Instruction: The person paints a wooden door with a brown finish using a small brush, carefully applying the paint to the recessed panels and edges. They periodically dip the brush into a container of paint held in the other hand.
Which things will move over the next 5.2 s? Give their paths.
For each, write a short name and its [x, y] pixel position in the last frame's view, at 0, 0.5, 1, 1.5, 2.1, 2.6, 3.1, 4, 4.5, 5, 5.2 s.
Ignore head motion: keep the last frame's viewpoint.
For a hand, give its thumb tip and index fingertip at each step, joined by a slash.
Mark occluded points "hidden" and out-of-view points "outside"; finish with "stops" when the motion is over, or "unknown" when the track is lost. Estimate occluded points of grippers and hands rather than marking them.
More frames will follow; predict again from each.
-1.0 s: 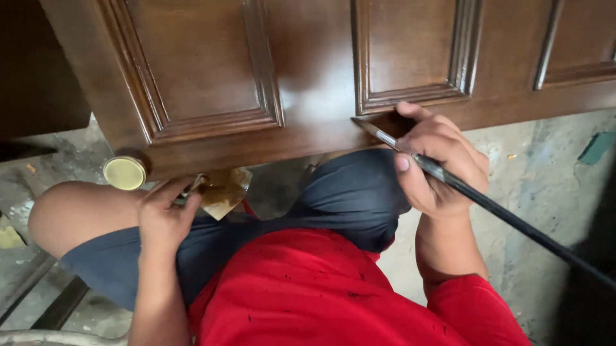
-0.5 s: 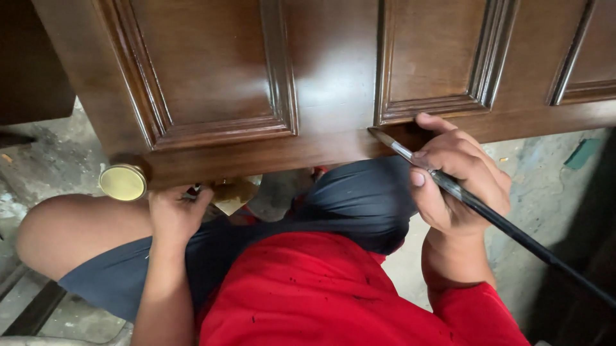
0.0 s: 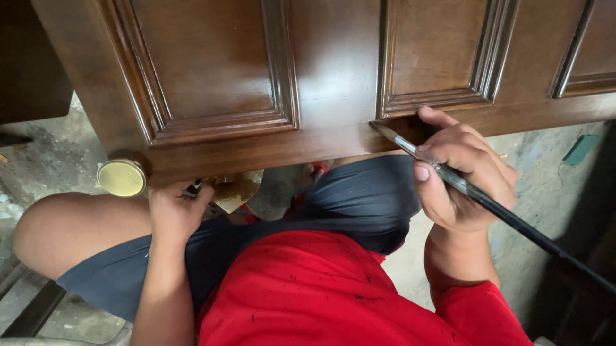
long black-handled paintbrush: [493, 207] [513, 157] [519, 150] [522, 150] [539, 156] [593, 167] [435, 114] [397, 240] [338, 240] [331, 243] [331, 243]
putty knife loaded with brown paint: [231, 190] [225, 183] [216, 178] [216, 177] [215, 175] [218, 170] [225, 169] [246, 172] [250, 180] stops
left hand: [203, 185]/[194, 200] [200, 182]/[202, 172] [190, 177]/[191, 164] [189, 177]/[191, 163] [188, 176]/[190, 164] [190, 175]/[193, 160] [196, 171]/[200, 157] [221, 167]/[224, 154] [229, 170]/[237, 163] stops
right hand: [420, 165]/[426, 159] [435, 142]/[440, 137] [423, 131]/[428, 128] [421, 130]/[427, 128] [424, 137]/[428, 129] [482, 160]/[482, 169] [392, 197]/[382, 123] [308, 202]/[310, 197] [272, 200]/[272, 200] [267, 203]/[264, 200] [265, 204]/[264, 201]

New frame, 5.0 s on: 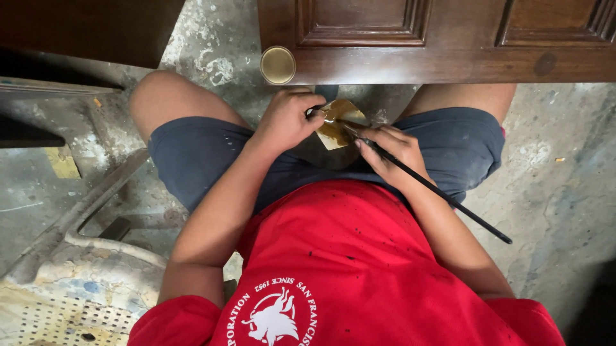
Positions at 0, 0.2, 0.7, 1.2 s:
long black-handled paintbrush: [421, 180] [421, 179] [422, 186] [450, 189]
right hand: [361, 137]/[357, 136] [359, 138]/[357, 137] [364, 145]/[359, 147] [379, 149]/[377, 150]

